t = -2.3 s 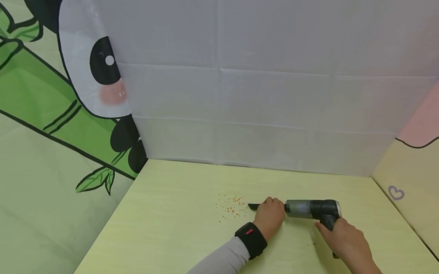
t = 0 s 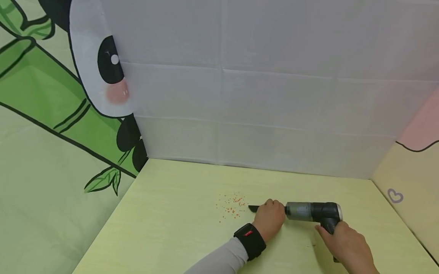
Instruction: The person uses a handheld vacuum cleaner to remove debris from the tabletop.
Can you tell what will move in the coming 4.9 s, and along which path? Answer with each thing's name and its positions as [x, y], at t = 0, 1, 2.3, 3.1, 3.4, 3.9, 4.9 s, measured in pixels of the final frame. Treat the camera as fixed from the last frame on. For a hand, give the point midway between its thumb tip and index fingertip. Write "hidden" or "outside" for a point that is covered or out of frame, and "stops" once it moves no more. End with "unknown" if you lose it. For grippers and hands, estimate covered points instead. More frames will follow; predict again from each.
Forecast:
black and grey handheld vacuum cleaner: [309, 212] [305, 194] [299, 188] [298, 190] [300, 192] stops
left hand: [271, 209] [270, 195] [266, 189] [265, 191] [265, 192] stops
right hand: [316, 234] [312, 212] [307, 205] [306, 207] stops

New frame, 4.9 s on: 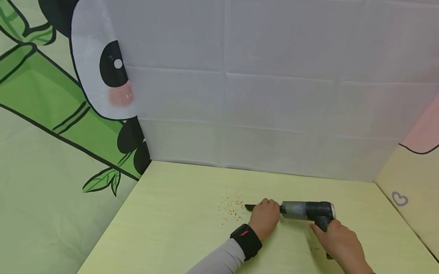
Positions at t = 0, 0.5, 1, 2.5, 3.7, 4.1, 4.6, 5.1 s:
black and grey handheld vacuum cleaner: [304, 211] [306, 212] [307, 213] [306, 221] [304, 221] [303, 224] [296, 246] [295, 247]
left hand: [267, 208] [270, 209] [270, 210] [267, 218] [267, 219] [265, 223] [255, 238] [253, 236]

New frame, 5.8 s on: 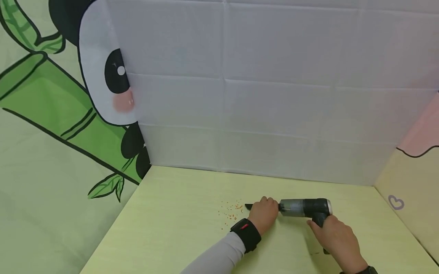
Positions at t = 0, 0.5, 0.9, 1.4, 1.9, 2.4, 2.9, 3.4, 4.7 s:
black and grey handheld vacuum cleaner: [302, 208] [304, 192] [307, 183] [307, 184] [307, 192] [307, 199] [307, 202] [304, 200] [302, 216]
left hand: [265, 207] [269, 194] [274, 188] [273, 189] [272, 196] [271, 201] [270, 204] [269, 203] [264, 217]
right hand: [308, 228] [312, 207] [316, 198] [316, 199] [317, 208] [317, 216] [316, 220] [313, 218] [311, 235]

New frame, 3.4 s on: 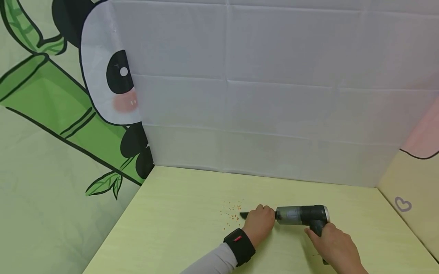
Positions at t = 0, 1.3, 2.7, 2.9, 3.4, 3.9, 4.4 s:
black and grey handheld vacuum cleaner: [298, 215] [294, 232] [294, 215] [291, 213] [289, 212] stops
left hand: [262, 214] [256, 228] [258, 211] [257, 209] [254, 209] stops
right hand: [305, 235] [302, 253] [298, 235] [296, 233] stops

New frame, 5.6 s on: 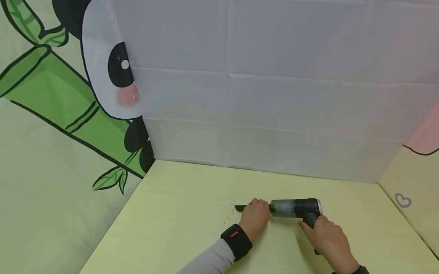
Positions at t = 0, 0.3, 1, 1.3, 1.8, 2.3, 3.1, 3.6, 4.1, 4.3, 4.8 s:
black and grey handheld vacuum cleaner: [293, 209] [292, 211] [291, 216] [290, 218] [288, 219] [286, 220] [297, 209] [294, 201] [290, 200] stops
left hand: [257, 207] [256, 210] [254, 215] [253, 216] [252, 217] [249, 218] [260, 208] [259, 200] [256, 199] stops
right hand: [301, 227] [300, 230] [299, 237] [299, 239] [297, 240] [295, 240] [304, 228] [300, 219] [296, 218] stops

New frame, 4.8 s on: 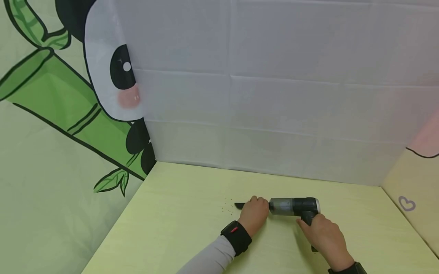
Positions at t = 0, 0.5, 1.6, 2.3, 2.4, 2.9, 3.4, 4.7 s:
black and grey handheld vacuum cleaner: [291, 206] [290, 211] [291, 217] [290, 215] [290, 215] [295, 209] [292, 194] [287, 200]
left hand: [256, 205] [255, 209] [254, 214] [253, 213] [253, 213] [258, 208] [258, 196] [253, 202]
right hand: [298, 226] [299, 231] [299, 237] [299, 235] [299, 235] [303, 228] [300, 213] [297, 219]

